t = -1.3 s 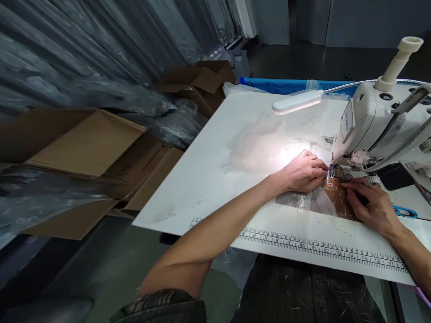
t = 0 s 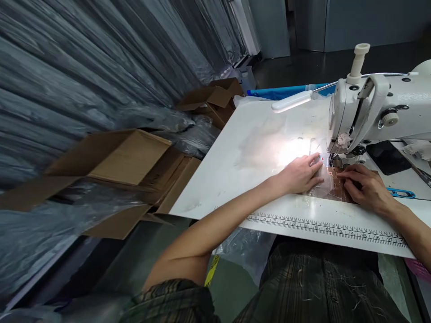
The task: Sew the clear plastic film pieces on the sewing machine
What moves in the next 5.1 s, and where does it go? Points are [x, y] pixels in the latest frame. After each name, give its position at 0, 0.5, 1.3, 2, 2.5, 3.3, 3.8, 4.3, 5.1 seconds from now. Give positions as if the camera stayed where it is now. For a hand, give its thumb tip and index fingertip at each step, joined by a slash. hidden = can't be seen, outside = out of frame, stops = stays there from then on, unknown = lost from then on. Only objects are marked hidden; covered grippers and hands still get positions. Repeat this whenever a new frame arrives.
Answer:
left hand: [322, 181]/[321, 167] [332, 180]/[328, 178] [322, 178]/[322, 171] [325, 179]/[322, 170] stops
right hand: [346, 179]/[335, 177] [349, 176]/[338, 175] [327, 179]/[324, 178] [326, 178]/[328, 181] [330, 172]/[336, 176] [327, 177]/[334, 179] [326, 179]/[331, 182] [326, 181]/[329, 181] [327, 183]/[328, 184]

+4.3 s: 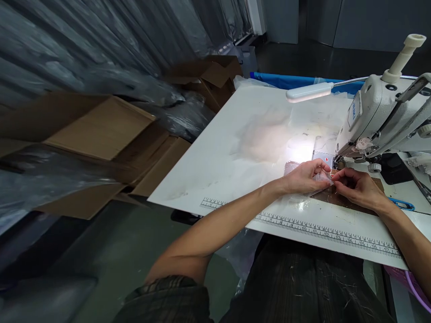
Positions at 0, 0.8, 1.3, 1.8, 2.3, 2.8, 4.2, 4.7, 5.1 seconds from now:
clear plastic film piece: [320, 181] [320, 181] [320, 182] [319, 183] [324, 188] [324, 186] [318, 178] [313, 174] [319, 176]
left hand: [331, 185]/[329, 174] [331, 185]/[330, 173] [333, 187]/[332, 175] [327, 185]/[324, 190] [324, 192]/[321, 190] [323, 195]/[316, 196] [328, 170]/[325, 169] [318, 161]/[319, 156] [333, 196]/[327, 183]
right hand: [331, 185]/[333, 184] [332, 187]/[331, 188] [332, 181]/[339, 185] [335, 185]/[343, 190] [339, 201]/[340, 203] [346, 193]/[347, 202] [334, 182]/[334, 180] [340, 194]/[340, 202] [337, 188]/[339, 187]

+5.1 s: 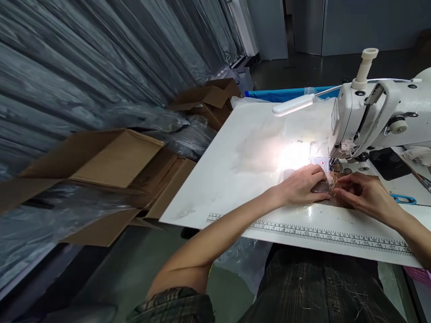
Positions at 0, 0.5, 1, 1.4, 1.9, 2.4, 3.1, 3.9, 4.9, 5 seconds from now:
left hand: [331, 197]/[325, 185] [322, 180]/[319, 184] [323, 180]/[320, 183] [325, 185]/[325, 189] [325, 179]/[322, 186] [331, 189]/[327, 186] [328, 187]/[329, 187] [347, 305]/[328, 288] [326, 179]/[322, 172] [325, 178]/[319, 179]
right hand: [333, 189]/[337, 187] [329, 190]/[329, 180] [352, 180]/[353, 187] [328, 182]/[330, 181] [327, 181]/[333, 184] [345, 173]/[349, 176] unknown

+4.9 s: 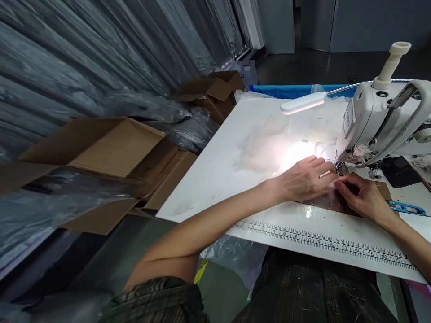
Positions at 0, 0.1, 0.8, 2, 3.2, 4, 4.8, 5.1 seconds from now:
left hand: [333, 184]/[328, 176] [332, 183]/[324, 182] [326, 192]/[320, 195] [328, 195]/[323, 197] [328, 190]/[326, 184] [333, 183]/[330, 174] stops
right hand: [336, 183]/[332, 186] [337, 186]/[331, 188] [340, 193]/[326, 186] [347, 189]/[334, 182] [340, 201]/[329, 197] [342, 192]/[331, 187] stops

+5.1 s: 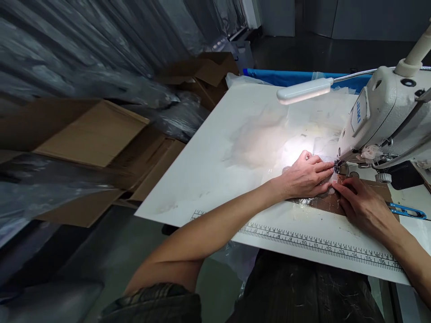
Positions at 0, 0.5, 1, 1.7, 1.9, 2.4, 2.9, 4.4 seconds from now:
clear plastic film piece: [321, 181] [321, 181] [321, 184] [321, 186] [321, 185] [321, 182] [320, 178] [319, 169]
left hand: [331, 182]/[332, 174] [332, 182]/[332, 174] [328, 192]/[324, 194] [326, 200]/[328, 196] [325, 201]/[329, 196] [322, 197]/[328, 192] [321, 193]/[325, 186] [329, 187]/[332, 166]
right hand: [342, 194]/[331, 184] [343, 194]/[332, 184] [344, 193]/[332, 184] [345, 192]/[333, 187] [344, 193]/[332, 186] [342, 191]/[333, 182] [341, 189]/[334, 179] [357, 178]/[351, 175]

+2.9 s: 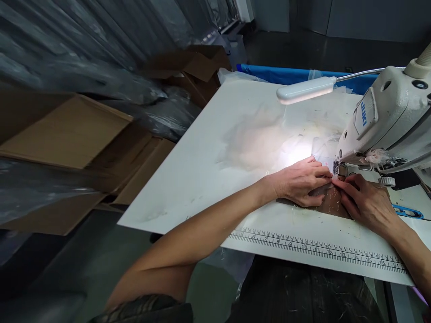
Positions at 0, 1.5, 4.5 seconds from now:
clear plastic film piece: [320, 179] [318, 170] [323, 187]
left hand: [321, 195]/[325, 187] [329, 188]/[331, 166] [315, 178]/[309, 176]
right hand: [341, 190]/[333, 180] [358, 179]/[351, 175] unknown

